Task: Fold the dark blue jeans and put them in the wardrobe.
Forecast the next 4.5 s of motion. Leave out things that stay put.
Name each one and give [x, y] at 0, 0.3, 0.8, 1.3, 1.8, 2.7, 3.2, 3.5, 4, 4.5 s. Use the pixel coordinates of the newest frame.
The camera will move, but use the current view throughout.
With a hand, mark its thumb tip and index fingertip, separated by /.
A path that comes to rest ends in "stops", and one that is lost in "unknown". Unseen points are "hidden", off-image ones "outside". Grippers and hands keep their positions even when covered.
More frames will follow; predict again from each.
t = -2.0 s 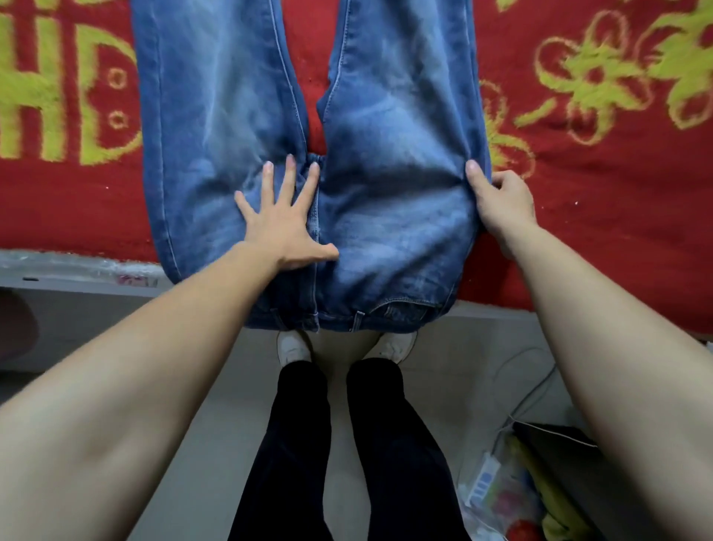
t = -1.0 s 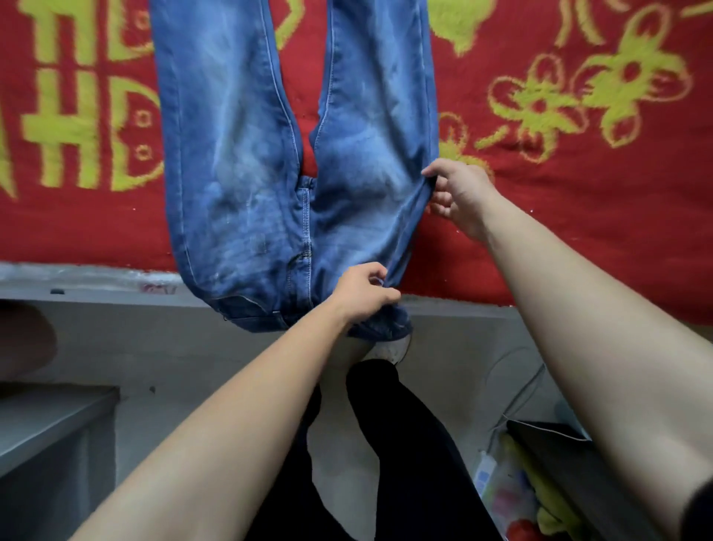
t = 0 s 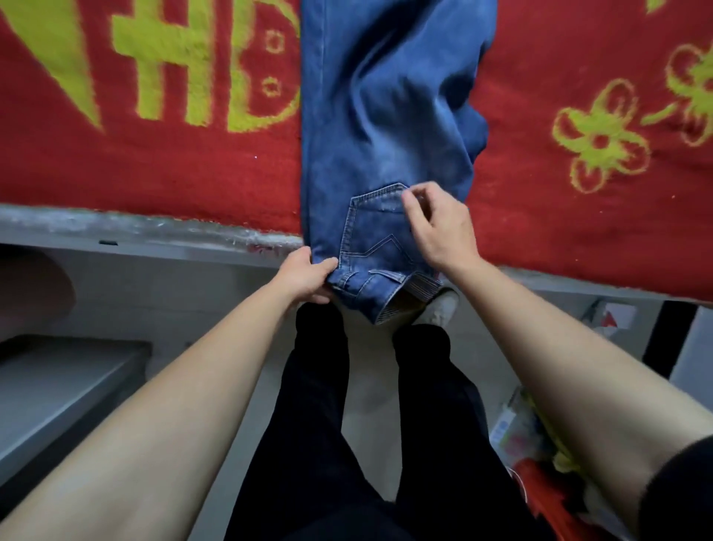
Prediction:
dark blue jeans: [390, 123] [395, 132] [403, 157] [409, 163] [406, 168] [393, 121] [396, 90] [402, 68] [401, 42] [387, 30]
left hand: [336, 260]/[329, 263] [342, 262]/[342, 262] [375, 290]/[379, 272] [402, 310]/[393, 284] [355, 322]/[369, 296] [353, 129]/[332, 140] [353, 83]/[328, 80] outside/[361, 26] outside/[367, 11] outside
right hand: [404, 197]/[406, 203] [385, 323]/[399, 276] [419, 333]/[412, 313] [429, 309]/[423, 310] [452, 310]/[423, 305] [452, 150]/[470, 137] [477, 73]/[485, 66] outside [481, 17]/outside outside

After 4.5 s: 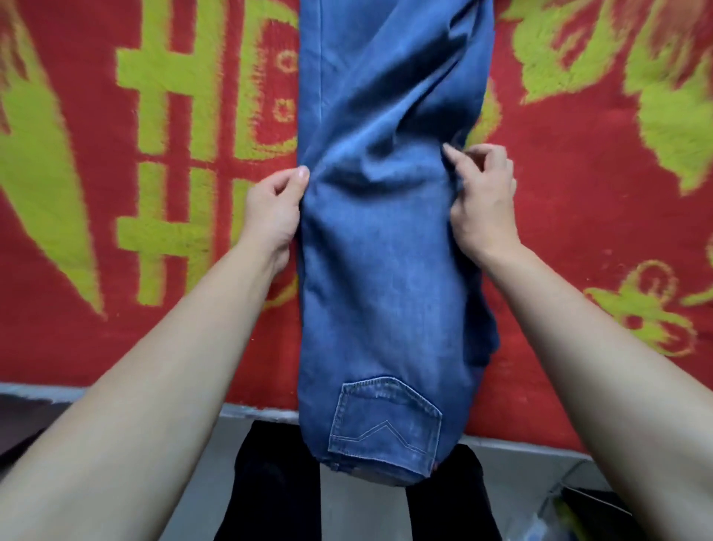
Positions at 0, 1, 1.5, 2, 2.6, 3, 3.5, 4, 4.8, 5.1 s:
dark blue jeans: [388, 223] [390, 190] [389, 159] [384, 133] [386, 98] [390, 83] [380, 44] [388, 75] [386, 79] [385, 82]
left hand: [310, 168]/[320, 175] [393, 21]/[381, 45] outside outside outside outside outside outside unknown
right hand: [469, 183]/[451, 143] outside outside outside outside outside outside outside unknown

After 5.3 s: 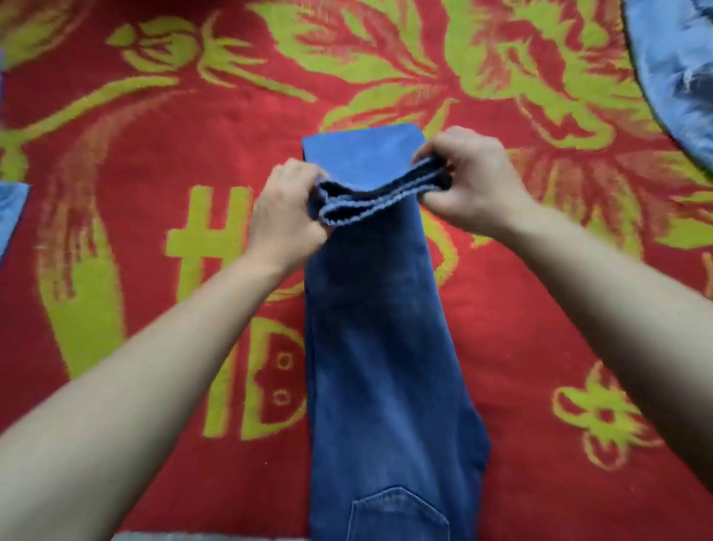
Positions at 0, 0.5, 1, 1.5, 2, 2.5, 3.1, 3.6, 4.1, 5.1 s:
dark blue jeans: [381, 335] [387, 369] [384, 345] [381, 331] [380, 341] [399, 301] [393, 406] [392, 396] [395, 393] [395, 386]
left hand: [322, 203]/[324, 191] [311, 316]/[327, 306] [348, 202]/[332, 166] [352, 196]/[336, 159] [334, 235]/[327, 220] [345, 145]/[344, 104] [324, 335]/[342, 313] [348, 353]/[329, 317] [362, 362]/[345, 324] [365, 291]/[326, 270]
right hand: [428, 187]/[415, 168] [415, 332]/[399, 306] [392, 207]/[405, 168] [388, 201]/[396, 163] [384, 212]/[396, 207] [439, 120]/[447, 96] [454, 353]/[442, 325] [424, 369]/[436, 328] [442, 337]/[454, 359] [417, 287]/[429, 279]

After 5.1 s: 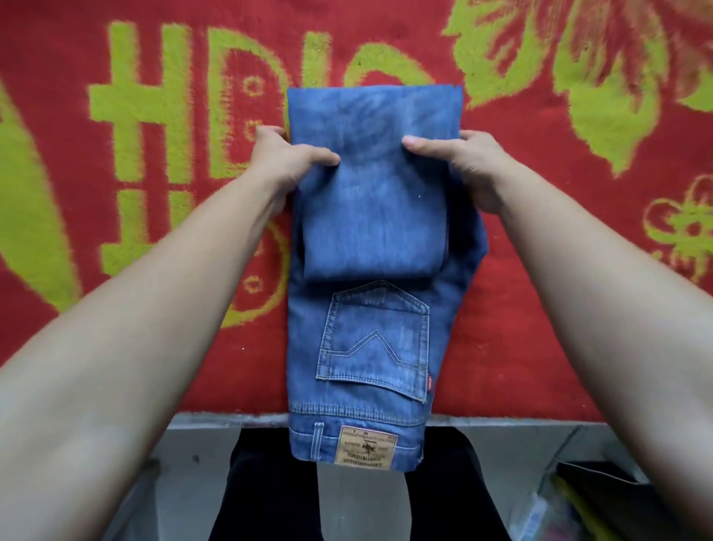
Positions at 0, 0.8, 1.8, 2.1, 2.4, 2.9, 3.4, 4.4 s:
dark blue jeans: [374, 268] [388, 165] [379, 238] [375, 241] [379, 242] [377, 239] [376, 244] hidden
left hand: [340, 159]/[294, 141] [325, 146]/[311, 80] [343, 284]/[337, 242] [311, 310]/[334, 267] [337, 246]/[328, 201] [339, 242]/[302, 196] [305, 211]/[316, 228] unknown
right hand: [400, 146]/[415, 149] [459, 123]/[491, 92] [390, 303]/[425, 261] [388, 313]/[411, 276] [417, 248]/[455, 208] [399, 238]/[468, 207] [440, 232]/[422, 235] unknown

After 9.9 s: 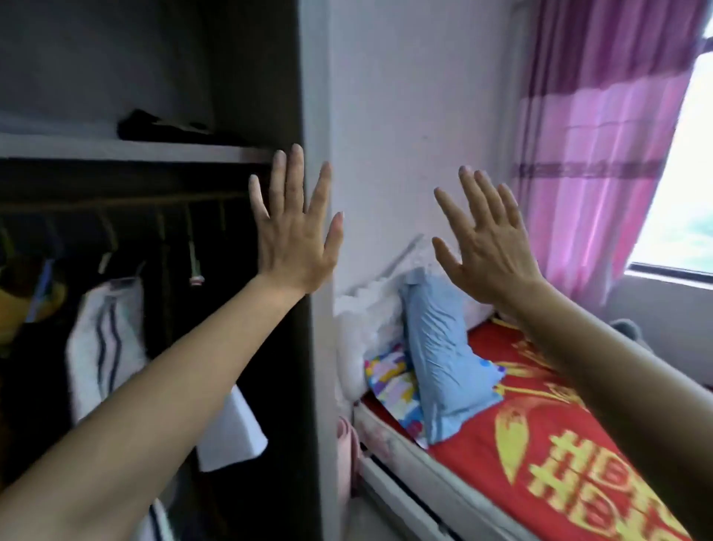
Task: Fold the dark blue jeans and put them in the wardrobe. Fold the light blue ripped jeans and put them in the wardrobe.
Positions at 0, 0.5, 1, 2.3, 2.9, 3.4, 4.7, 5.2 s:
left hand: [339, 215]/[325, 169] [706, 374]/[690, 330] outside outside outside outside outside outside
right hand: [439, 238]/[446, 191] outside outside outside outside outside outside outside

